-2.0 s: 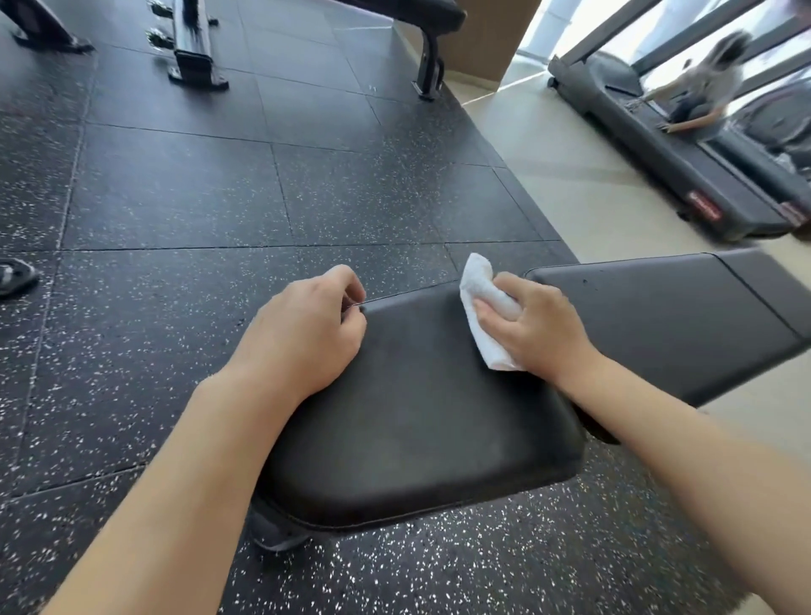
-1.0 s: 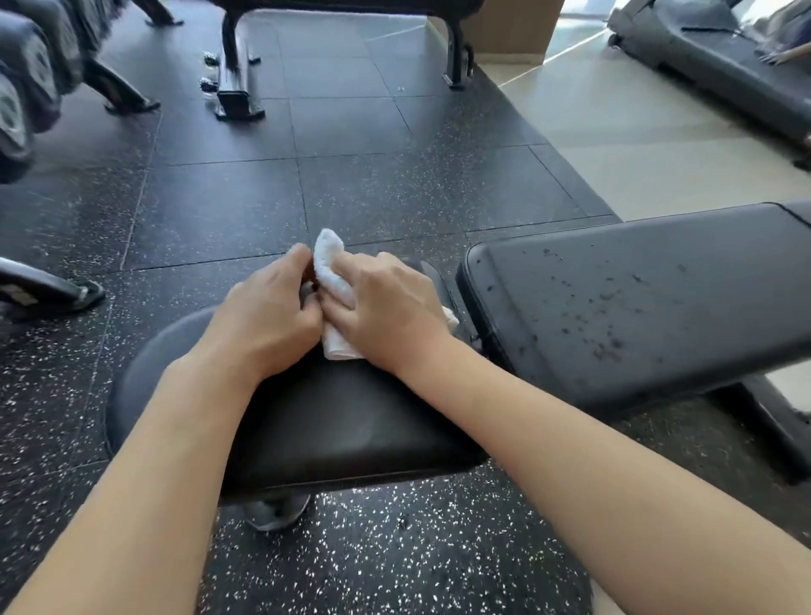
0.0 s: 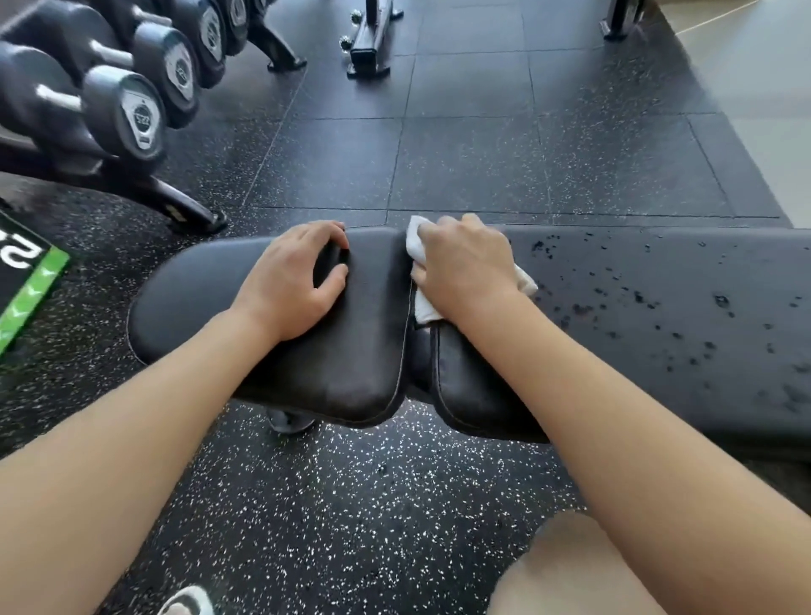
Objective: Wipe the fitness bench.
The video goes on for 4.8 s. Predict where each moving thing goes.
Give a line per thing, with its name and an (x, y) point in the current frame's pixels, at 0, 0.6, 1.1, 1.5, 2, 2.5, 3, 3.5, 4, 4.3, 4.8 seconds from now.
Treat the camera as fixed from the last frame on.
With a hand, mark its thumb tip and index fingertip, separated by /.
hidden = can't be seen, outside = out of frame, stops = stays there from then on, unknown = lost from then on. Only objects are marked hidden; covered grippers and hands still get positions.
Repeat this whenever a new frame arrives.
white cleaning cloth: (422, 268) (329, 338) (306, 387) (263, 359) (430, 338) (461, 269) (458, 350) (480, 216) (540, 234) (462, 299) (549, 228)
left hand: (341, 270)/(343, 251) (317, 267)/(342, 250) (335, 271)/(344, 255) (334, 272)/(341, 251) (383, 261)/(401, 245) (424, 255)/(447, 242) (424, 257)/(444, 247) (422, 258)/(436, 255) (445, 292)/(466, 269) (434, 278)/(456, 264) (441, 283)/(467, 263)
right hand: (422, 255)/(430, 245) (328, 357)/(344, 349) (310, 399)/(327, 394) (264, 369)/(265, 336) (428, 337)/(447, 326) (465, 264)/(488, 266) (455, 353)/(481, 349) (481, 205)/(501, 212) (539, 231)/(566, 236) (463, 300)/(480, 286) (553, 221)/(568, 213)

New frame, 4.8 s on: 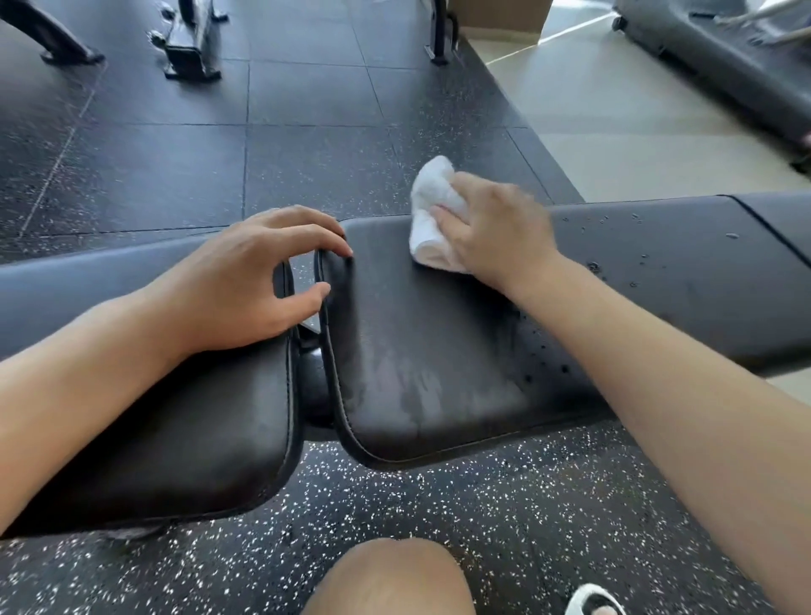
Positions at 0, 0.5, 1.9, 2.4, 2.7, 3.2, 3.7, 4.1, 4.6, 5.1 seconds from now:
white cleaning cloth: (433, 214) (462, 200) (391, 380) (532, 361) (353, 374) (498, 202) (574, 366) (510, 202) (570, 266) (552, 210)
left hand: (326, 289)/(353, 260) (309, 279)/(333, 267) (310, 277)/(337, 258) (329, 292)/(357, 274) (330, 277)/(358, 257) (365, 281)/(369, 260) (459, 303)/(441, 269) (458, 304)/(435, 274) (525, 296)/(515, 263) (538, 289)/(530, 257)
right hand: (437, 205)/(448, 196) (465, 195)/(478, 186) (402, 373)/(422, 368) (539, 348)/(554, 345) (367, 370)/(392, 358) (506, 193)/(513, 198) (572, 367)/(592, 341) (516, 192)/(526, 196) (566, 270)/(597, 265) (561, 200)/(557, 189)

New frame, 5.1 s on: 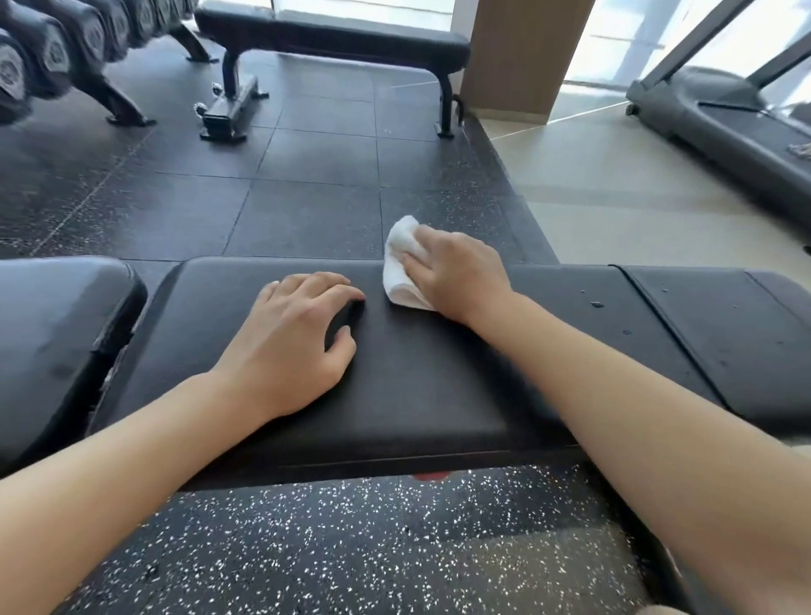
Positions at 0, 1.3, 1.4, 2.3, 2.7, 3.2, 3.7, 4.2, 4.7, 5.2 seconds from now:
white cleaning cloth: (404, 262) (375, 289) (310, 387) (436, 252) (356, 384) (390, 371) (466, 296) (440, 343) (417, 401) (290, 418)
left hand: (345, 332)/(360, 303) (289, 305)/(313, 287) (287, 306)/(311, 289) (288, 304)/(310, 286) (289, 306)/(310, 289) (327, 311)/(345, 296) (383, 329)/(398, 313) (387, 330)/(393, 318) (367, 328)/(379, 311) (311, 301)/(331, 280)
right hand: (405, 254)/(415, 244) (382, 291)/(386, 238) (326, 384)/(308, 336) (433, 245)/(449, 234) (355, 380)/(379, 372) (389, 378)/(411, 367) (464, 292)/(496, 301) (437, 340)/(466, 342) (426, 402)/(443, 396) (307, 427)/(317, 411)

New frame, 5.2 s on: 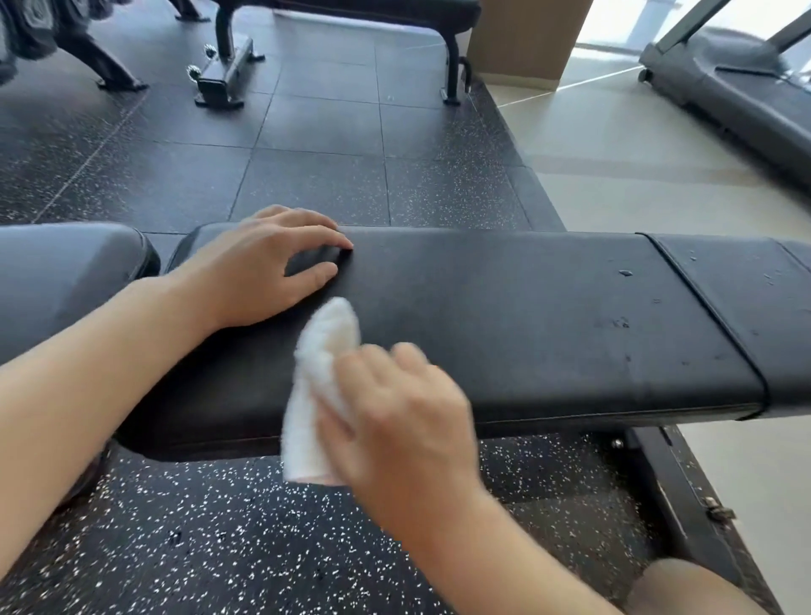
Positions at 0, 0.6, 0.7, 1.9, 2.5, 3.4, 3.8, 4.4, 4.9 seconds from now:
white cleaning cloth: (319, 387) (500, 367) (415, 363) (435, 214) (540, 341) (635, 358) (501, 321) (591, 325) (699, 346)
left hand: (333, 268)/(352, 248) (321, 256)/(342, 237) (319, 256)/(341, 239) (281, 239)/(304, 239) (444, 269)/(461, 261) (507, 294)/(519, 276) (465, 266)/(481, 256) (497, 285)/(509, 265) (554, 259)/(562, 260)
right hand: (337, 396)/(346, 380) (501, 359)/(538, 380) (416, 364)/(451, 370) (438, 202)/(446, 206) (537, 339)/(575, 355) (627, 359)/(675, 370) (504, 319)/(500, 306) (591, 319)/(601, 307) (690, 344)/(739, 361)

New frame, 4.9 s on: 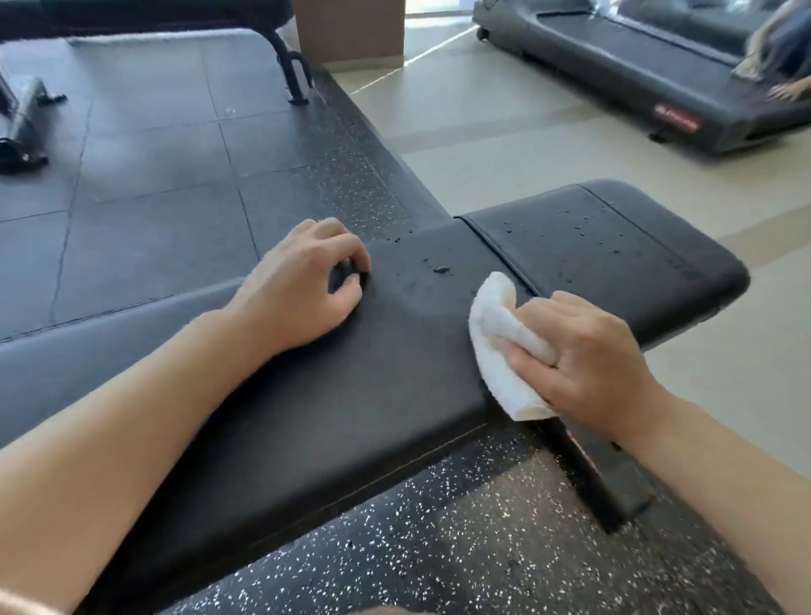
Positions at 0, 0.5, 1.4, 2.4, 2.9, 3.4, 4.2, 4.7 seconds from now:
white cleaning cloth: (503, 342) (370, 336) (373, 321) (409, 226) (439, 250) (398, 288) (393, 267) (356, 327)
left hand: (354, 283)/(367, 280) (346, 275)/(358, 256) (330, 311)/(302, 253) (365, 298)/(357, 255) (362, 296)/(363, 263) (358, 295)/(364, 259) (349, 288)/(363, 263) (335, 279)/(356, 261)
right hand: (497, 341)/(538, 350) (372, 336)/(392, 332) (373, 320)/(407, 318) (405, 219)/(417, 215) (435, 241)/(447, 240) (395, 288)/(417, 277) (397, 272)/(391, 245) (366, 339)/(357, 314)

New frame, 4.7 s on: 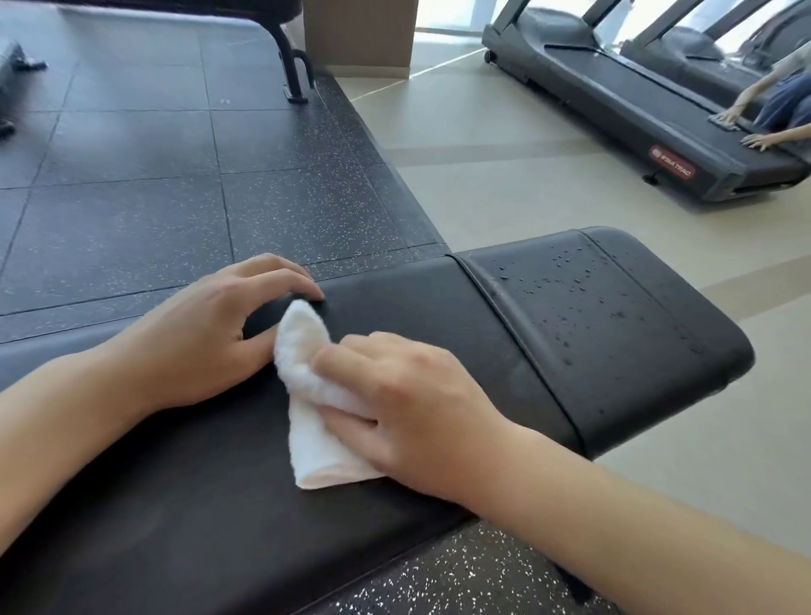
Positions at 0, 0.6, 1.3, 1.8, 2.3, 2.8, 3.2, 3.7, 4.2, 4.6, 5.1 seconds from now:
white cleaning cloth: (316, 392) (463, 307) (564, 408) (460, 257) (527, 346) (457, 235) (561, 392) (570, 384) (562, 392) (627, 343) (620, 343)
left hand: (298, 324)/(327, 303) (317, 339)/(339, 317) (434, 311)/(454, 300) (437, 309)/(444, 288) (432, 308)/(445, 293) (431, 302)/(446, 292) (460, 329)/(487, 314) (485, 357)/(509, 328) (519, 389)/(549, 363) (528, 392)/(548, 357) (526, 386)/(543, 361)
right hand: (326, 407)/(318, 376) (460, 308)/(460, 274) (567, 417)/(581, 405) (456, 249)/(466, 239) (521, 348)/(553, 351) (461, 225)/(472, 227) (568, 401)/(589, 397) (566, 388)/(588, 380) (565, 398)/(581, 387) (627, 341)/(643, 316) (629, 336)/(635, 304)

